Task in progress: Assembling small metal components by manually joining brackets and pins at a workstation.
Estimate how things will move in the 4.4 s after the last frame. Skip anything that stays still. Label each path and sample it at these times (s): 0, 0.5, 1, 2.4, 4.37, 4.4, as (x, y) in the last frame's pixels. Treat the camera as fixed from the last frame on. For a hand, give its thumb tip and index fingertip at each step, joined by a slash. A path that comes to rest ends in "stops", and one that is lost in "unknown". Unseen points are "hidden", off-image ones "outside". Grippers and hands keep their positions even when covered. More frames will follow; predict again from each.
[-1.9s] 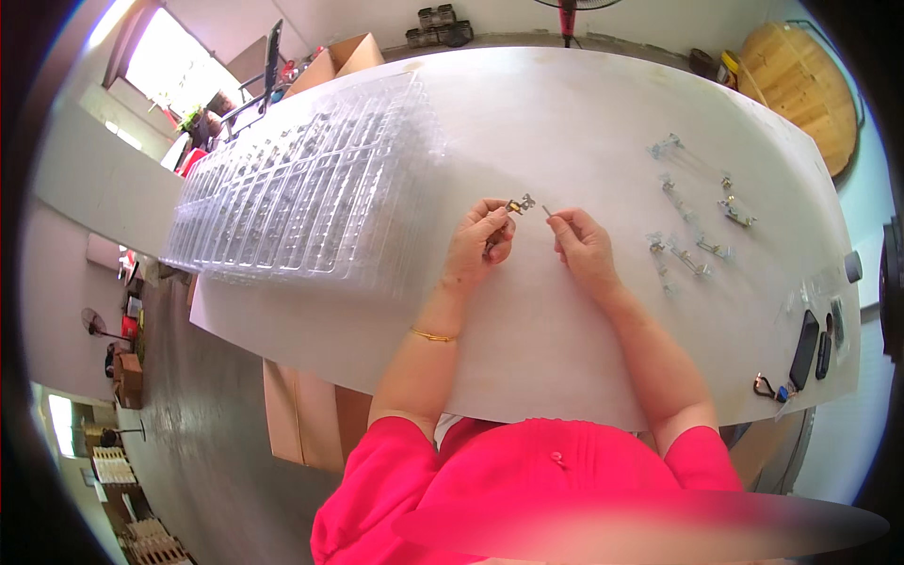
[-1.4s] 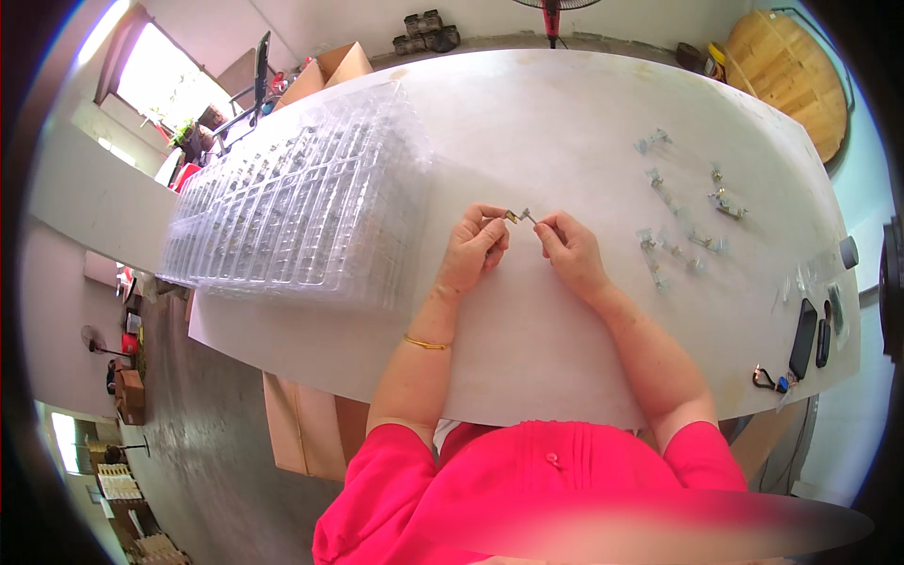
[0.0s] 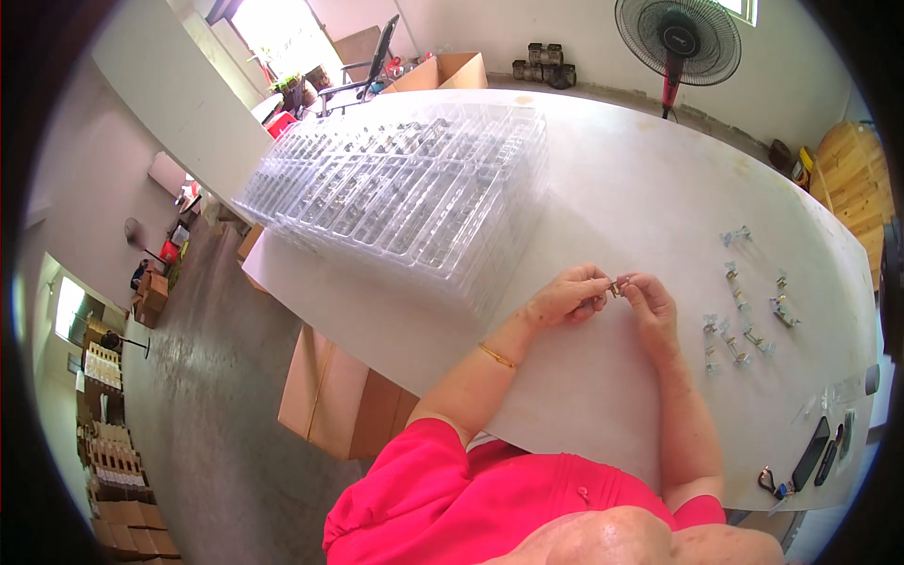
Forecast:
small metal bracket: (609, 290) (620, 276) (595, 269) (610, 286) stops
thin metal pin: (626, 281) (643, 266) (636, 268) stops
left hand: (606, 279)/(608, 287) (591, 261)/(613, 276) (592, 262)/(607, 277) (606, 286)/(601, 293) (603, 294)/(605, 281) (601, 294)/(604, 281)
right hand: (629, 287)/(626, 284) (642, 272)/(639, 270) (638, 274)/(635, 274) (636, 274)/(638, 273) (629, 276)/(623, 276) (632, 275)/(626, 274)

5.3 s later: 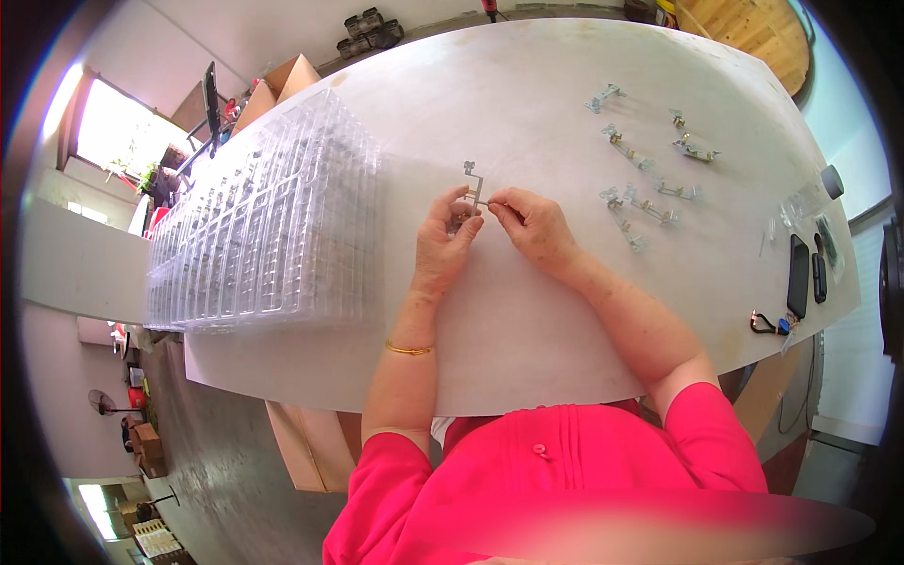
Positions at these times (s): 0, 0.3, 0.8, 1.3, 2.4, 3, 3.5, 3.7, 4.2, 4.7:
small metal bracket: (470, 196) (477, 201) (490, 211) (498, 210) (217, 254) hidden hidden hidden hidden hidden
thin metal pin: (483, 203) (487, 208) (495, 184) (508, 182) (505, 179) (502, 190) (467, 227) (460, 229) (481, 201) (503, 173)
small metal bracket: (623, 220) (623, 220) (623, 220) (623, 220) (623, 220) (623, 220) (623, 220) (623, 220) (594, 188) (461, 176)
left hand: (480, 218)/(467, 187) (483, 221)/(475, 192) (481, 227)/(487, 212) (494, 221)/(485, 215) (231, 247)/(225, 254) (246, 231)/(234, 232) (597, 216)/(604, 203) (600, 198)/(595, 178) (573, 167)/(562, 165) (429, 178)/(426, 183)
right hand: (498, 208)/(495, 204) (501, 208)/(499, 204) (505, 186)/(500, 188) (514, 186)/(508, 189) (511, 183)/(507, 186) (506, 195)/(505, 196) (480, 229)/(480, 223) (476, 247)/(479, 235) (477, 226)/(475, 225) (509, 177)/(504, 176)

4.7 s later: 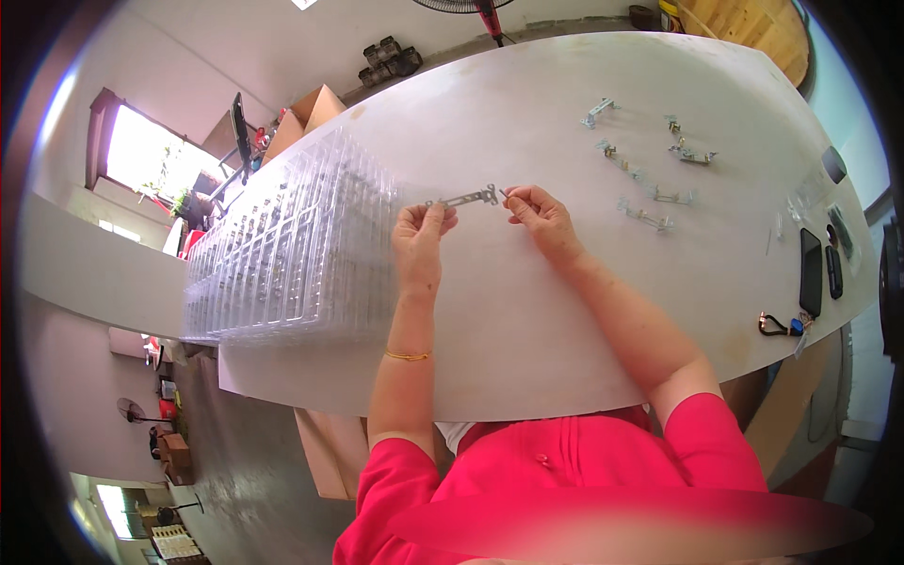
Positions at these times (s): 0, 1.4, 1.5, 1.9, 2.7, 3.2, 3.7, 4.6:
thin metal pin: (504, 195) (490, 220) (489, 222) (486, 223) (487, 219) (486, 223) (491, 220) (494, 212)
small metal bracket: (460, 201) (468, 247) (468, 245) (473, 241) (460, 241) (474, 238) (482, 252) (467, 230)
left hand: (436, 204)/(433, 208) (471, 241)/(480, 235) (471, 241)/(478, 235) (480, 247)/(482, 237) (459, 237)/(469, 229) (474, 245)/(481, 235) (491, 256)/(487, 246) (456, 232)/(466, 214)
right hand: (510, 198)/(506, 198) (501, 227)/(503, 226) (500, 228)/(502, 227) (499, 230)/(498, 221) (497, 225)/(499, 228) (500, 225)/(497, 224) (498, 228)/(494, 232) (501, 216)/(495, 221)

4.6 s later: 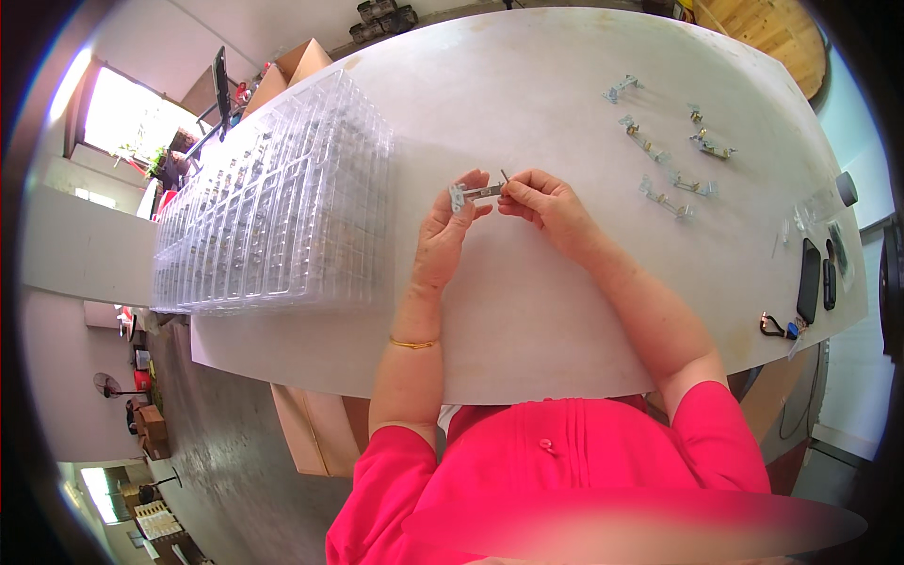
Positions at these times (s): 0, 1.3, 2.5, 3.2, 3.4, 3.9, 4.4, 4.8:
thin metal pin: (506, 177) (484, 195) (491, 182) (486, 188) (491, 193) (490, 191) (504, 170) (492, 192)
small metal bracket: (480, 194) (464, 203) (465, 204) (490, 208) (489, 217) (485, 213) (479, 185) (479, 188)
left hand: (465, 195)/(476, 176) (464, 196)/(477, 211) (460, 196)/(478, 209) (492, 209)/(490, 217) (499, 217)/(492, 222) (496, 215)/(489, 211) (478, 202)/(483, 203) (486, 206)/(473, 194)
right hand: (514, 182)/(506, 187) (498, 202)/(501, 203) (503, 188)/(503, 189) (510, 192)/(497, 189) (501, 199)/(493, 200) (499, 196)/(497, 201) (517, 176)/(515, 177) (508, 195)/(506, 192)

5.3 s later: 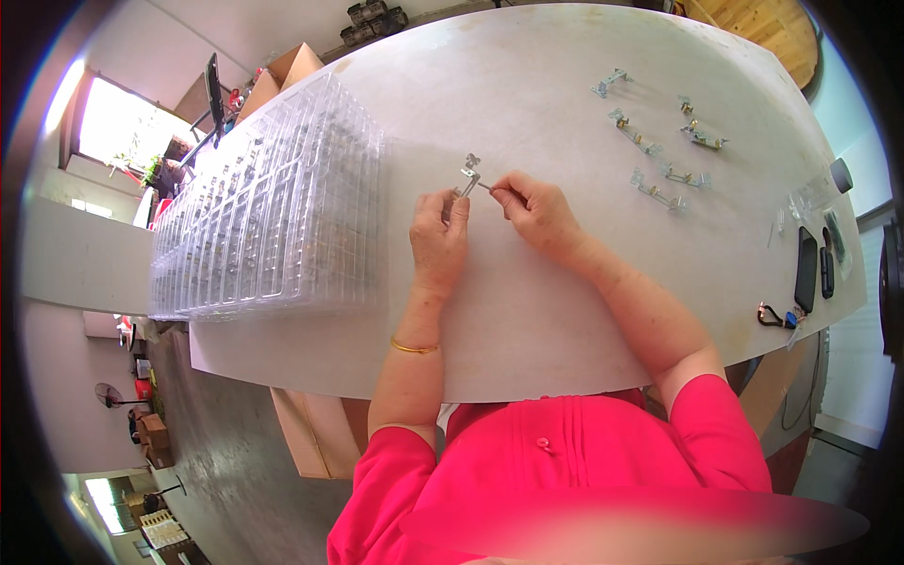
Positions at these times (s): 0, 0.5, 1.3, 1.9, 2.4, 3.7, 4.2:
thin metal pin: (484, 186) (493, 178) (513, 167) (510, 166) (505, 172) hidden hidden
small metal bracket: (466, 186) (468, 199) (477, 193) (249, 209) (248, 145) hidden hidden
left hand: (465, 200)/(458, 195) (471, 201)/(460, 205) (478, 201)/(469, 203) (253, 225)/(250, 225) (252, 146)/(246, 158) (578, 121)/(582, 111) (612, 142)/(608, 142)
right hand: (497, 197)/(498, 195) (504, 186)/(501, 189) (520, 173)/(516, 178) (517, 172)/(515, 180) (515, 179)/(512, 186) (486, 203)/(483, 199) (470, 212)/(473, 204)

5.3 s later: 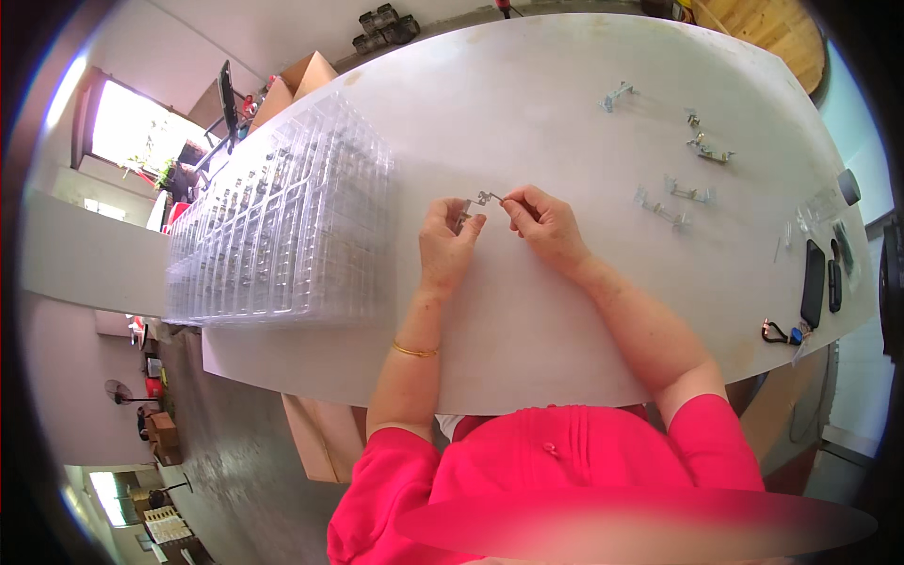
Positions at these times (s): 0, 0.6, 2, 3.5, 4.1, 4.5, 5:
small metal bracket: (472, 208) (477, 219) (469, 213) (489, 223) (473, 210) (468, 218) (472, 219)
left hand: (481, 216)/(466, 206) (487, 222)/(476, 206) (484, 217)/(470, 210) (507, 231)/(501, 215) (461, 208)/(473, 192) (465, 210)/(481, 217) (484, 218)/(484, 226)

